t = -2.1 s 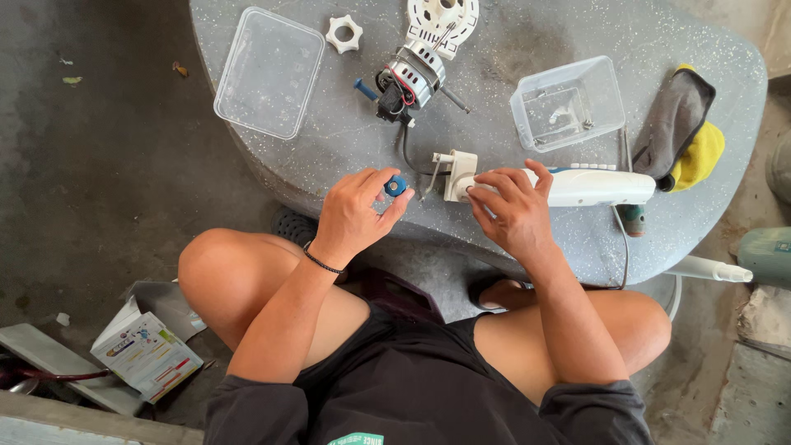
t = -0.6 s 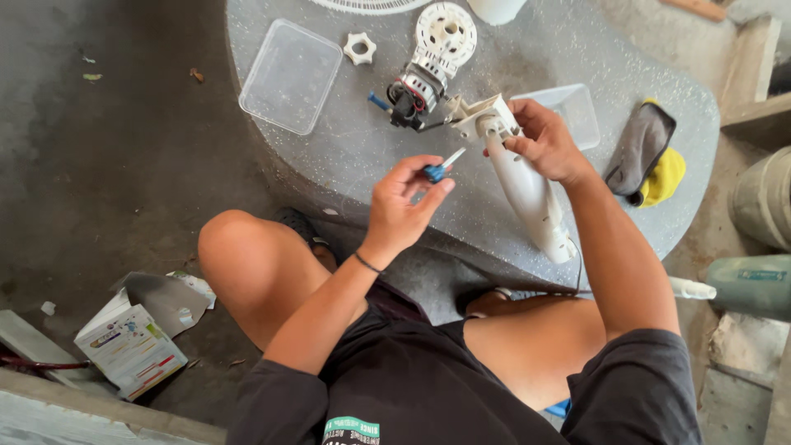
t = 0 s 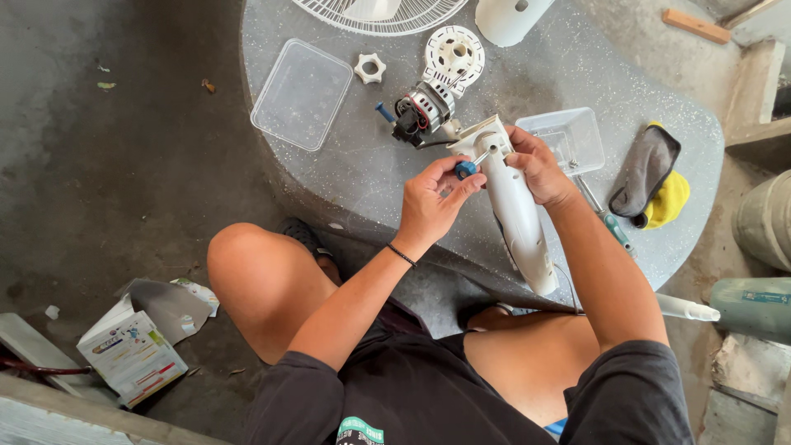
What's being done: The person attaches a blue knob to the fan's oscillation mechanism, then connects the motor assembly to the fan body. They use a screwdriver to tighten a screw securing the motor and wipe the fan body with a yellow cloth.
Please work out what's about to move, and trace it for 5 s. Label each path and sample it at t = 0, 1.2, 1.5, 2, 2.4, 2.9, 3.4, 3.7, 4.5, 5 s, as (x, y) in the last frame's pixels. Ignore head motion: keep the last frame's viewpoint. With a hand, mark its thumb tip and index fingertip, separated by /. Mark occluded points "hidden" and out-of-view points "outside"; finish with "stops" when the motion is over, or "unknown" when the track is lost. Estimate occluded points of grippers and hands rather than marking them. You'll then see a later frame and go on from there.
blue knob with bolt: (466, 168) (478, 168) (465, 165) (461, 164) (471, 177) (464, 173) (454, 184) (452, 188) (455, 182) (456, 180)
white fan body column: (514, 208) (520, 207) (519, 208) (516, 209) (516, 213) (519, 208) (508, 185) stops
left hand: (478, 181)/(470, 163) (471, 178)/(478, 154) (474, 179)/(466, 154) (468, 178)/(463, 157) (475, 187)/(475, 161) (465, 187)/(459, 170) (449, 194)/(457, 182) (463, 203)/(447, 178) (458, 194)/(453, 173) (464, 206)/(442, 167)
right hand: (508, 159)/(491, 134) (506, 165)/(502, 137) (499, 166)/(501, 136) (497, 168)/(498, 136) (491, 178)/(491, 145) (489, 183)/(492, 147) (484, 198)/(490, 162) (479, 200)/(486, 164) (484, 194)/(488, 159) (484, 190)/(490, 159)

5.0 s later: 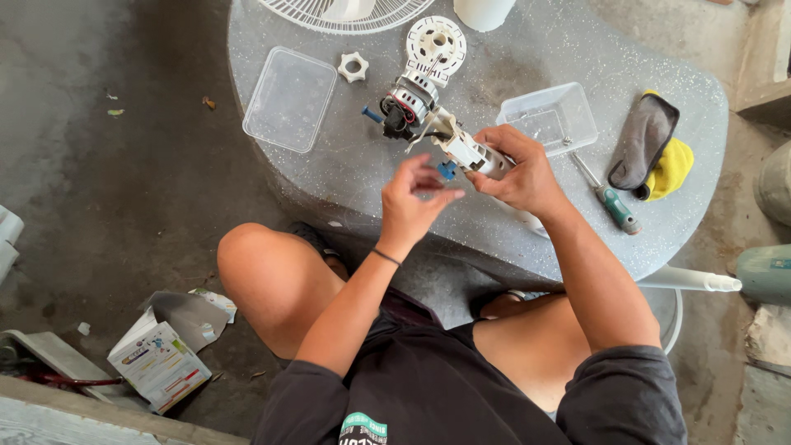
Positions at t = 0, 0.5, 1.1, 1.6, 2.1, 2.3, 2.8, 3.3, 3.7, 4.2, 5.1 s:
white fan body column: (497, 166) (496, 168) (499, 171) (498, 170) (497, 171) (496, 170) (488, 170) stops
left hand: (458, 194)/(432, 160) (449, 184)/(439, 165) (450, 181)/(446, 163) (441, 171)/(452, 168) (441, 176)/(453, 171) (444, 178)/(446, 164) (443, 182)/(441, 163) (435, 178)/(441, 169) (428, 168)/(446, 174) (431, 182)/(435, 169) (436, 180)/(438, 164)
right hand: (473, 176)/(475, 145) (474, 179)/(476, 144) (475, 182)/(479, 147) (476, 185)/(481, 146) (475, 187)/(478, 149) (475, 186)/(476, 149) (469, 185)/(471, 148) stops

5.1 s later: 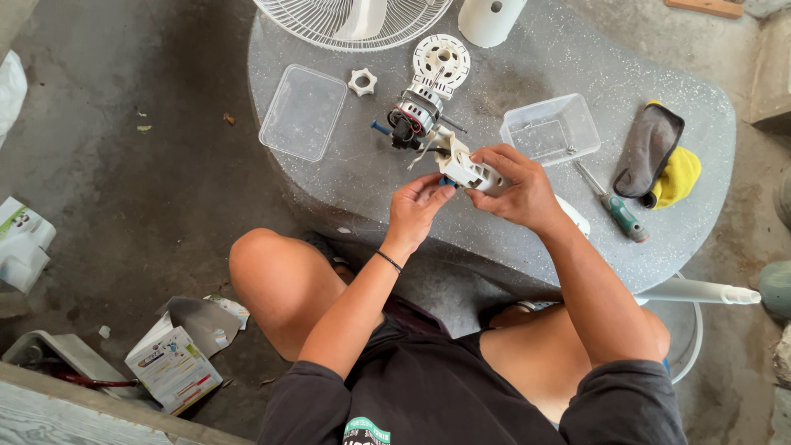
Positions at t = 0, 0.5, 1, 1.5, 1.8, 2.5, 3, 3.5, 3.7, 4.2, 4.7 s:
blue knob with bolt: (445, 182) (458, 188) (475, 188) (484, 221) (484, 223) (486, 196) (490, 192) stops
white fan body column: (489, 180) (497, 180) (516, 204) (525, 234) (529, 226) (557, 225) (559, 228) (555, 224) stops
left hand: (447, 190)/(448, 175) (446, 182)/(462, 185) (460, 200)/(452, 162) (467, 236)/(486, 175) (469, 220)/(474, 199) (467, 199)/(473, 188) (474, 177)/(477, 182) (473, 172)/(471, 186) (473, 173)/(473, 184) (476, 170)/(478, 180) (473, 167)/(479, 174)
right hand: (473, 195)/(474, 158) (480, 191)/(477, 160) (499, 189)/(489, 160) (508, 219)/(491, 193) (516, 220)/(510, 184) (480, 204)/(499, 188) (478, 198)/(503, 181) (477, 205)/(493, 178) (472, 198)/(500, 182) (473, 199)/(503, 185) (471, 202)/(497, 177)

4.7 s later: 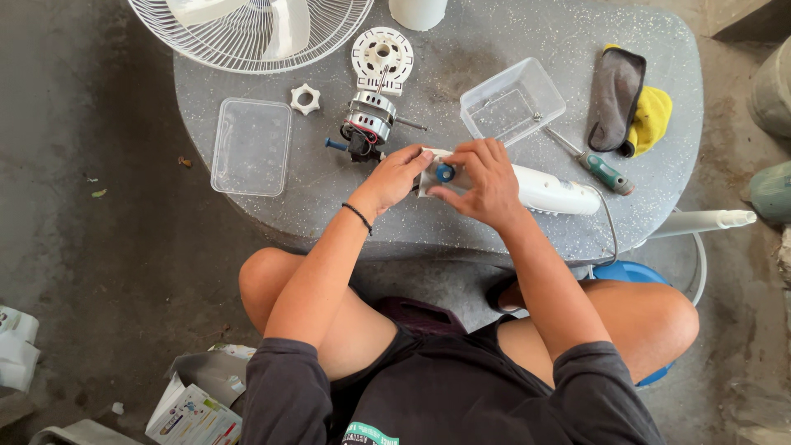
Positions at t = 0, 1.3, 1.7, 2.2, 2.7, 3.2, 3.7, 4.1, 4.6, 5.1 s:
blue knob with bolt: (445, 172) (447, 180) (444, 182) (444, 184) (446, 184) (448, 185) (448, 183) (447, 183) (450, 194) (449, 223)
white fan body column: (525, 187) (527, 189) (527, 190) (524, 191) (528, 190) (529, 189) (527, 190) (527, 189) (527, 190) (521, 211)
left hand: (429, 152)/(439, 156) (435, 162)/(437, 170) (433, 163)/(437, 169) (432, 162)/(437, 168) (429, 165)/(436, 168) (431, 167)/(438, 170) (433, 168)/(440, 168) (432, 168)/(439, 166) (433, 184)/(442, 168) (440, 215)/(452, 193)
right hand: (433, 191)/(451, 159) (446, 194)/(443, 168) (444, 196)/(441, 173) (443, 196)/(441, 174) (442, 198)/(445, 170) (444, 201)/(446, 173) (442, 199)/(455, 172) (442, 198)/(451, 172) (447, 204)/(461, 183) (448, 237)/(459, 234)

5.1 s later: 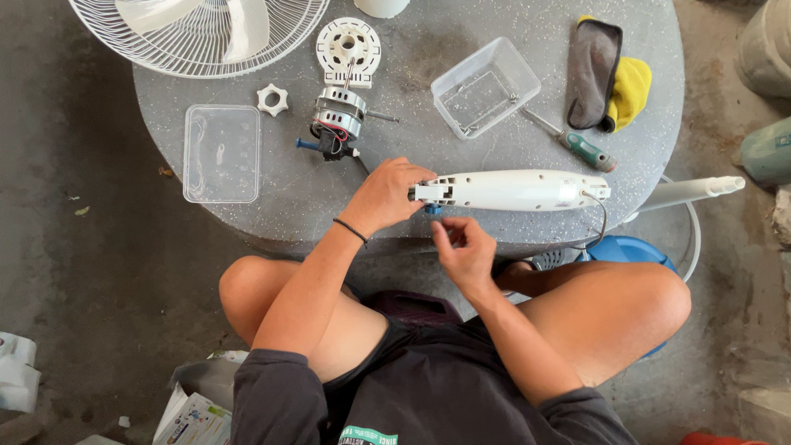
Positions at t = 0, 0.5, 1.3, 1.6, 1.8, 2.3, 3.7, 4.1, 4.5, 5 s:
left hand: (424, 201)/(434, 178) (417, 204)/(431, 176) (423, 199)/(434, 171) (423, 199)/(435, 167) (417, 199)/(431, 165) (408, 189)/(428, 169) (392, 206)/(400, 147) (411, 222)/(415, 155) (427, 207)/(427, 174) (419, 184)/(422, 162)
right hand: (435, 223)/(446, 218) (437, 212)/(430, 209) (449, 205)/(425, 213) (432, 221)/(420, 220) (439, 236)/(437, 231) (481, 217)/(498, 176) (474, 210)/(491, 171) (483, 211)/(487, 174) (480, 198)/(487, 169) (444, 201)/(431, 185)

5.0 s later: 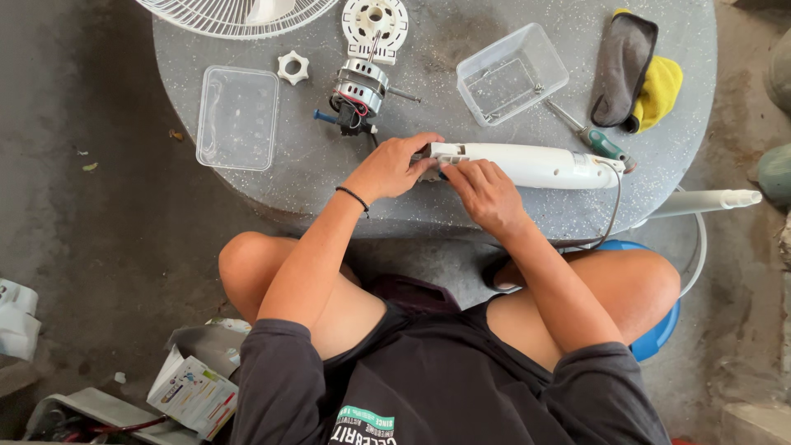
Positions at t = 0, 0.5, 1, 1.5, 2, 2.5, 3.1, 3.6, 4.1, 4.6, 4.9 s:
right hand: (457, 182)/(447, 163) (447, 180)/(445, 163) (444, 179)/(443, 158) (445, 180)/(444, 161) (443, 179)/(441, 159) (447, 182)/(447, 161) (449, 184)/(443, 163) (450, 185)/(444, 169) (453, 195)/(430, 177) (448, 187)/(457, 193) (451, 190)/(448, 182)

